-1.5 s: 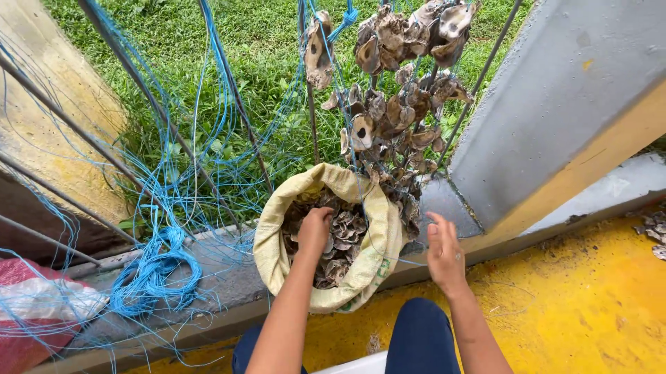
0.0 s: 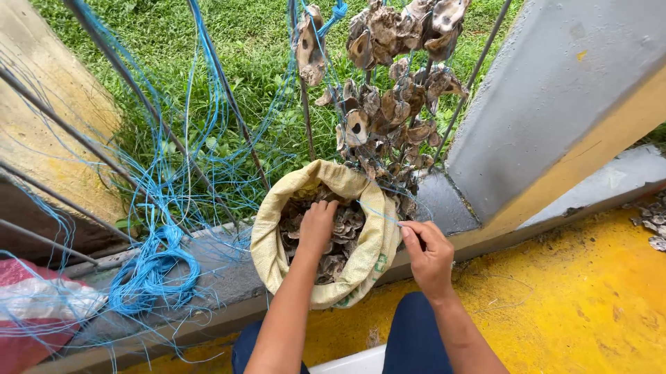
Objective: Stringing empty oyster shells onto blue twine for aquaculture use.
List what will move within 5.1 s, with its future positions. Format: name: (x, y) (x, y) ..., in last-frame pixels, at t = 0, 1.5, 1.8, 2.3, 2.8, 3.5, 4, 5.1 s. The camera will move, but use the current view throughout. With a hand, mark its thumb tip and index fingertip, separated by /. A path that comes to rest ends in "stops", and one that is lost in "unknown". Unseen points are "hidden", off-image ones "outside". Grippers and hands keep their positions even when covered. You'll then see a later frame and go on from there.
blue twine strand: (380, 213) (340, 241) (340, 241) (341, 235) (328, 232) (262, 280) (274, 223) (311, 113)
pale oyster shell: hidden (308, 234) (308, 233) (325, 242) (319, 247) (333, 168) (319, 123) (322, 132)
left hand: (328, 216)/(334, 202) (290, 231)/(296, 222) (291, 231)/(296, 223) (308, 235)/(310, 224) (308, 247)/(311, 242) (177, 322)/(189, 313) (193, 320)/(206, 313) (294, 116)/(294, 108)
right hand: (405, 228)/(403, 223) (343, 251)/(342, 245) (343, 252)/(342, 246) (340, 245)/(341, 236) (323, 244)/(326, 239) (334, 165)/(334, 162) (313, 116)/(318, 106) (312, 114)/(317, 114)

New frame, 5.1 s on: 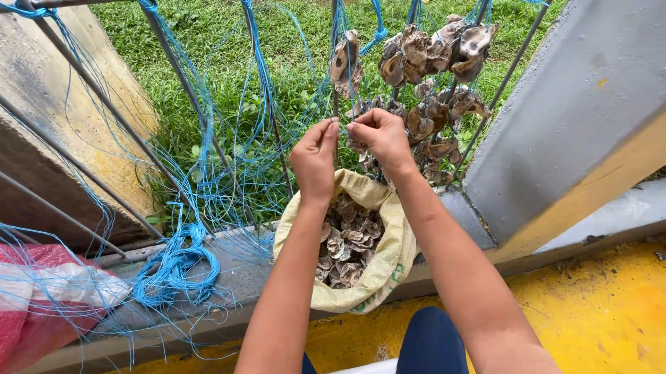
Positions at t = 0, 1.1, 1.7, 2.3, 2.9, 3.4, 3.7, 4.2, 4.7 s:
blue twine strand: (343, 125) (341, 97) (352, 146) (368, 198) (367, 206) (372, 220) (373, 226) (389, 190) (363, 232)
pale oyster shell: (357, 141) hidden (349, 130) (353, 136) (360, 144) (357, 135) stops
left hand: (335, 125)/(334, 118) (349, 100)/(348, 100) (351, 108)/(349, 104) (351, 119)/(355, 111) (355, 130)/(361, 120) (347, 137)/(353, 126) (341, 235)/(343, 230) (296, 255)/(292, 255) (324, 216)/(323, 213)
right hand: (350, 124)/(354, 125) (349, 113)/(346, 98) (365, 196)/(358, 196) (367, 280)/(367, 272) (362, 293)/(366, 288) (364, 289)/(365, 284) (366, 284)/(367, 278) (390, 243)/(382, 231) (368, 238)/(372, 238)

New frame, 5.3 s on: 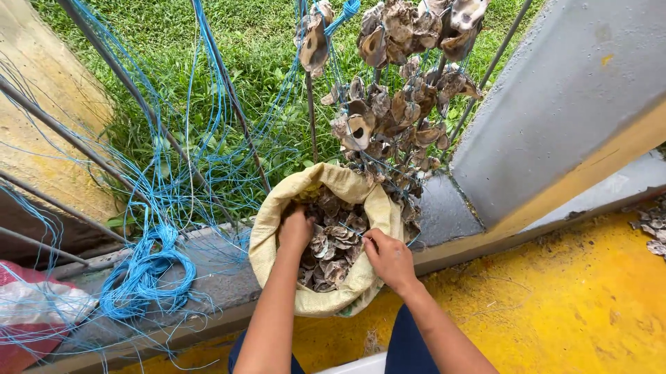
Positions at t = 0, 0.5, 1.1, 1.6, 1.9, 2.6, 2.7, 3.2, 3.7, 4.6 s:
blue twine strand: (356, 232) (364, 228) (364, 227) (338, 223) (325, 227) (345, 223) (345, 223) (347, 231) (339, 230) (327, 221)
small oyster shell: hidden hidden hidden hidden hidden hidden hidden (338, 261) (314, 211) (331, 232)
left hand: (313, 219)/(304, 212) (331, 224)/(334, 217) (330, 219)/(328, 211) (315, 219)/(315, 208) (312, 220)/(323, 216) (342, 271)/(340, 259) (341, 272)/(339, 260) (344, 265)/(340, 255) (299, 211)/(315, 209) (326, 226)/(327, 215)
right hand: (364, 240)/(367, 239) (371, 236)/(372, 233) (371, 235)/(371, 233) (340, 229)/(334, 227) (335, 237)/(331, 229) (354, 233)/(350, 232) (353, 234)/(350, 233) (354, 237)/(350, 236) (347, 240)/(344, 228) (340, 230)/(336, 224)

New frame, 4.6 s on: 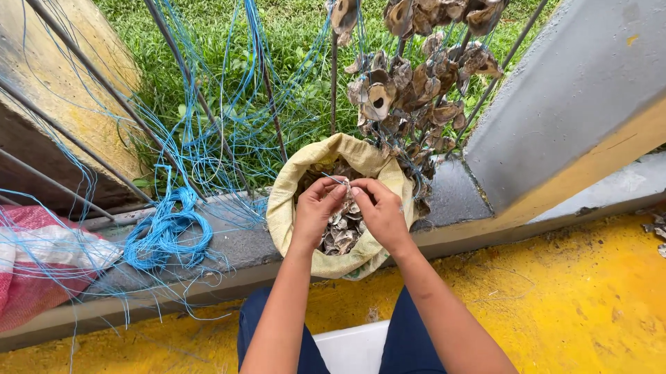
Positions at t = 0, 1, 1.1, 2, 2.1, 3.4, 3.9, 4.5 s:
blue twine strand: (343, 183) (355, 216) (352, 216) (338, 203) (338, 202) (338, 166) (353, 134) (360, 131)
small oyster shell: (347, 193) (355, 212) (354, 210) (339, 205) (340, 185) (338, 179) hidden hidden
left hand: (342, 189)/(344, 180) (355, 318)/(353, 323) (355, 333)/(353, 337) (341, 341)/(341, 342) (342, 342)/(342, 342) (323, 179)/(331, 178) (350, 137)/(350, 129) (357, 137)/(355, 137)
right hand: (356, 190)/(353, 185) (356, 214)/(357, 205) (357, 210)/(356, 202) (338, 201)/(339, 194) (340, 183)/(344, 168) (346, 165)/(348, 142) (352, 152)/(355, 148) (362, 140)/(366, 130)

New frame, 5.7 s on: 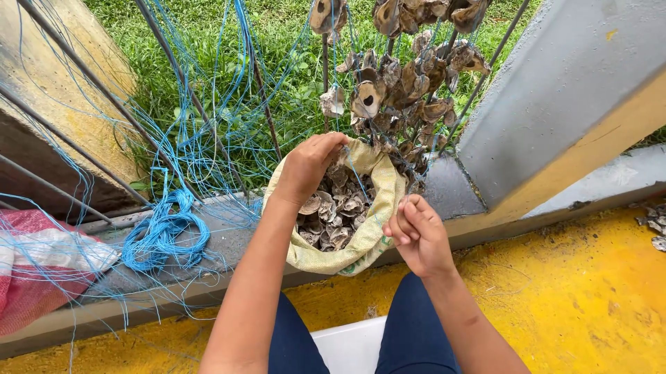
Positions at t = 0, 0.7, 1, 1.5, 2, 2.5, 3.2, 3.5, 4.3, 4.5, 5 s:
blue twine strand: (359, 185) (361, 199) (359, 203) (354, 205) (355, 189) (355, 170) (366, 170) (364, 175) (354, 179) (355, 179) (346, 198)
small oyster shell: (341, 156) (355, 166) (354, 170) (350, 174) (361, 130) stops
left hand: (337, 152)/(344, 138) (346, 159)/(355, 148) (349, 157)/(346, 141) (346, 161)/(343, 148) (346, 191)/(350, 181) (345, 175)/(344, 166) (352, 206)/(355, 206) (345, 228)/(346, 215) (341, 227)/(341, 216) (344, 219)/(339, 206) (304, 190)/(312, 188)
right hand: (410, 205)/(405, 209) (382, 237)/(377, 242) (371, 242)/(366, 247) (368, 248)/(364, 253) (361, 212)/(359, 216) (368, 165)/(359, 159) (367, 180)/(365, 176) (367, 184)/(365, 180) (365, 192)/(366, 186) (366, 194)/(366, 186) (352, 202)/(358, 202)

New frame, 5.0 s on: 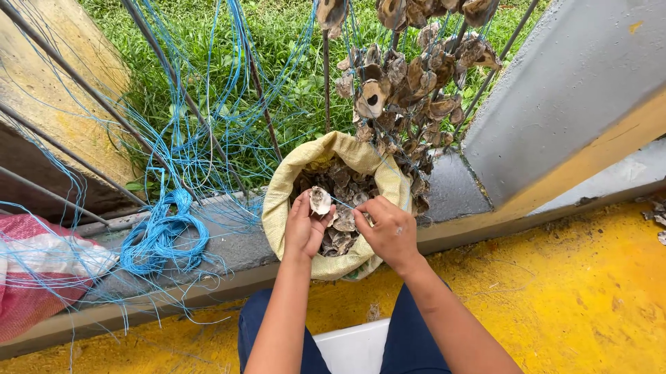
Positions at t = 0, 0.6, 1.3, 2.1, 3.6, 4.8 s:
blue twine strand: (349, 207) (345, 213) (349, 210) (347, 220) (352, 206) (342, 195)
white oyster shell: (319, 201) (325, 205) (333, 207) (353, 225) (349, 244) (352, 226)
left hand: (304, 195)/(312, 192) (308, 200)/(313, 197) (318, 200)/(316, 194) (327, 239)/(331, 239) (338, 247)/(338, 240) (347, 225)/(347, 220)
right hand: (355, 211)/(361, 211) (350, 217)/(357, 219) (347, 212)/(352, 214) (354, 225)/(353, 216) (354, 240)/(352, 235) (353, 226)/(353, 215)

